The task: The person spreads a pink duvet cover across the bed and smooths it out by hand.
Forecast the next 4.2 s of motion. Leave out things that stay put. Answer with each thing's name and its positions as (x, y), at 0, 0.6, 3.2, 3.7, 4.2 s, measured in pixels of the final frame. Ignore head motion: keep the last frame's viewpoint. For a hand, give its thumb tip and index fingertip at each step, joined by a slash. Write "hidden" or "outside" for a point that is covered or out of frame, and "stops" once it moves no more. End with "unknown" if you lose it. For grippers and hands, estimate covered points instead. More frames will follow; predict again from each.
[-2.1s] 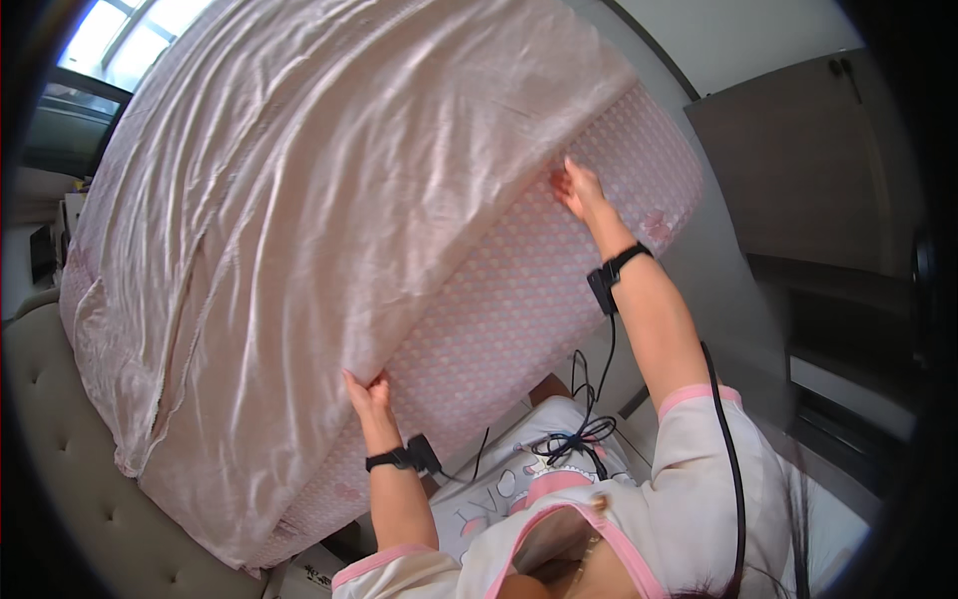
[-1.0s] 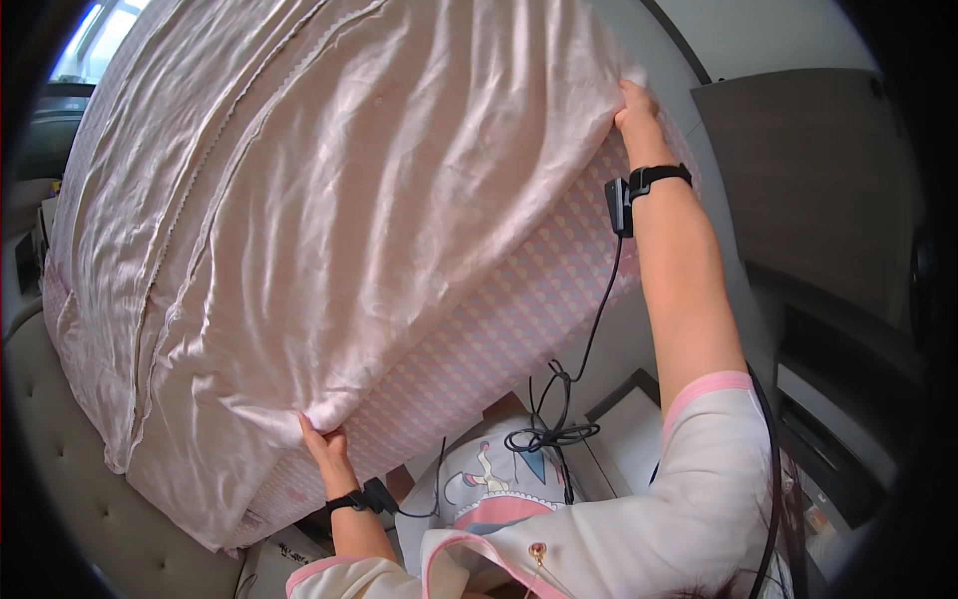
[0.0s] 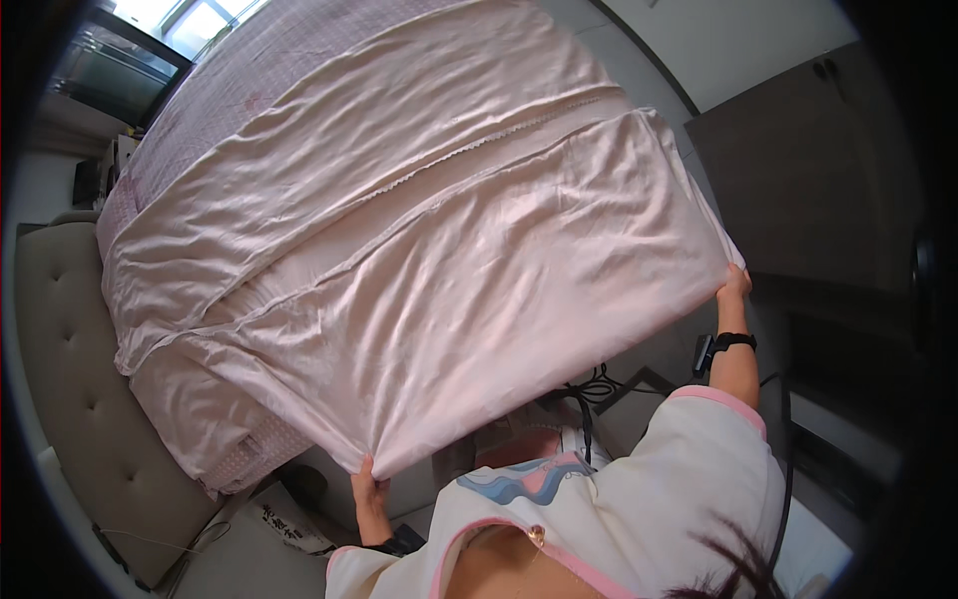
pink satin duvet cover: (419, 240) (414, 158) (176, 348) stops
left hand: (368, 454)/(371, 453) (202, 240)/(205, 245) unknown
right hand: (729, 262)/(734, 258) (663, 23)/(665, 26) unknown

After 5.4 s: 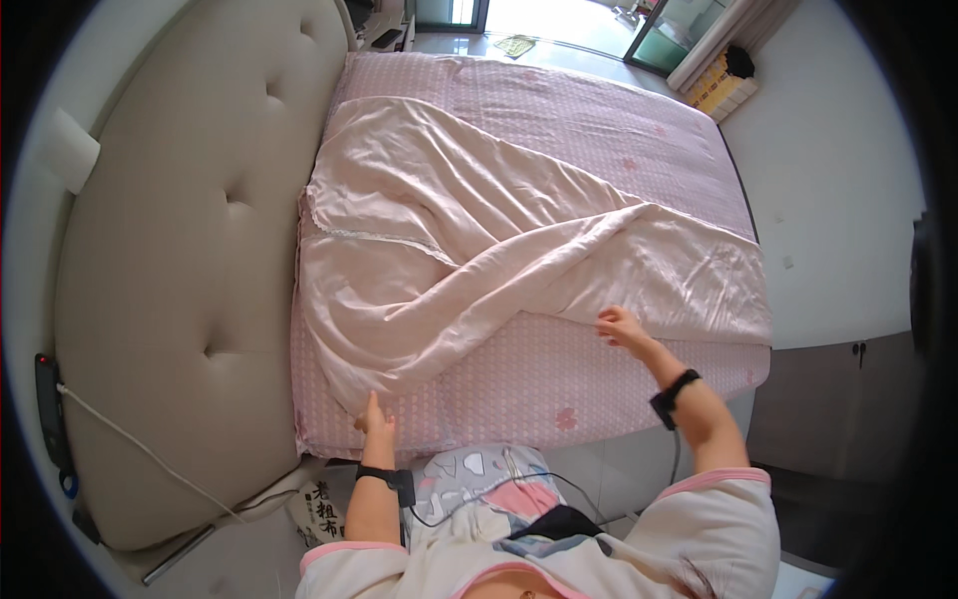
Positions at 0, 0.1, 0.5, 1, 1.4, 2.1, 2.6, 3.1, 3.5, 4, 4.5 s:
pink satin duvet cover: (494, 262) (479, 256) (457, 258) (416, 183) (475, 210) (472, 326) (485, 320) (455, 324) (435, 324) (407, 343) (496, 300)
left hand: (370, 393)/(357, 401) (353, 393)/(359, 400) (324, 399)/(326, 395) (280, 116)/(271, 123) (326, 222)/(329, 234) (273, 428)/(274, 434) (339, 308)/(334, 279) (299, 260)/(297, 244) (313, 366)/(277, 361) (324, 400)/(303, 381) (423, 393)/(424, 369)
right hand: (596, 325)/(597, 320) (543, 312)/(548, 311) (509, 312)/(513, 308) (484, 116)/(484, 109) (521, 282)/(525, 286) (543, 384)/(545, 390) (549, 274)/(550, 257) (544, 250)/(548, 244) (432, 245)/(435, 226) (330, 279)/(329, 261) (378, 333)/(403, 299)

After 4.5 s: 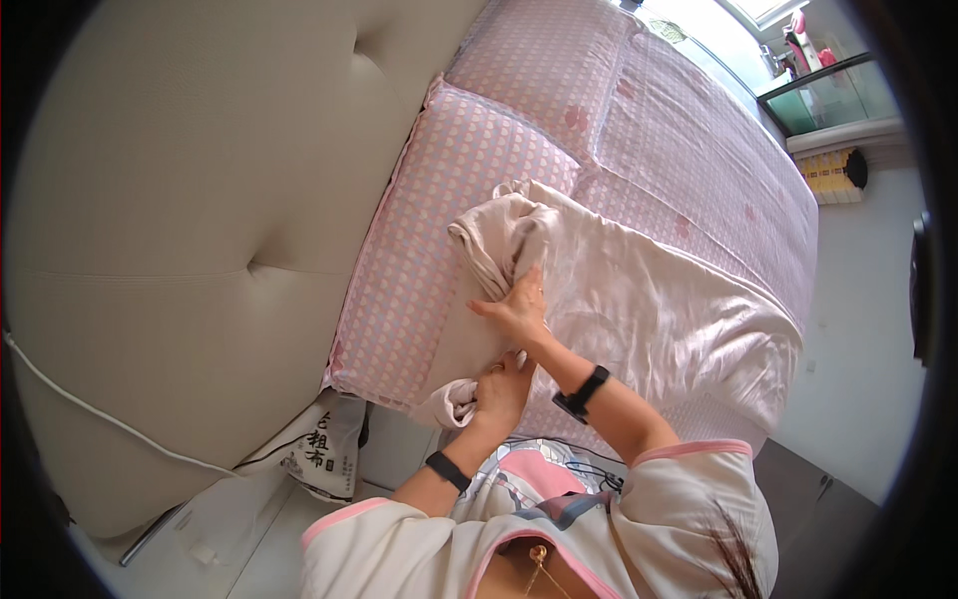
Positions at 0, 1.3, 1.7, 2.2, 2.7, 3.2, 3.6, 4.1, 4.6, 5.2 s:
pink satin duvet cover: (614, 299) (622, 303) (659, 335) (731, 337) (576, 288) (534, 298) (534, 298) (681, 328) (609, 318) (593, 296)
left hand: (516, 375)/(528, 350) (299, 395)/(284, 374) (468, 470)/(440, 440) (474, 514)/(435, 475) (296, 353)/(285, 341) (449, 299)/(435, 272) (674, 249)/(682, 228) (664, 230)/(663, 217) (481, 254)/(468, 239) (334, 333)/(330, 348)
right hand: (491, 289)/(533, 261) (392, 156)/(384, 126) (492, 186)/(475, 146) (745, 213)/(743, 148) (353, 168)/(360, 130) (657, 315)/(662, 311) (700, 386)/(692, 389) (705, 407)/(721, 415) (727, 294)/(730, 292) (620, 301)/(634, 278)

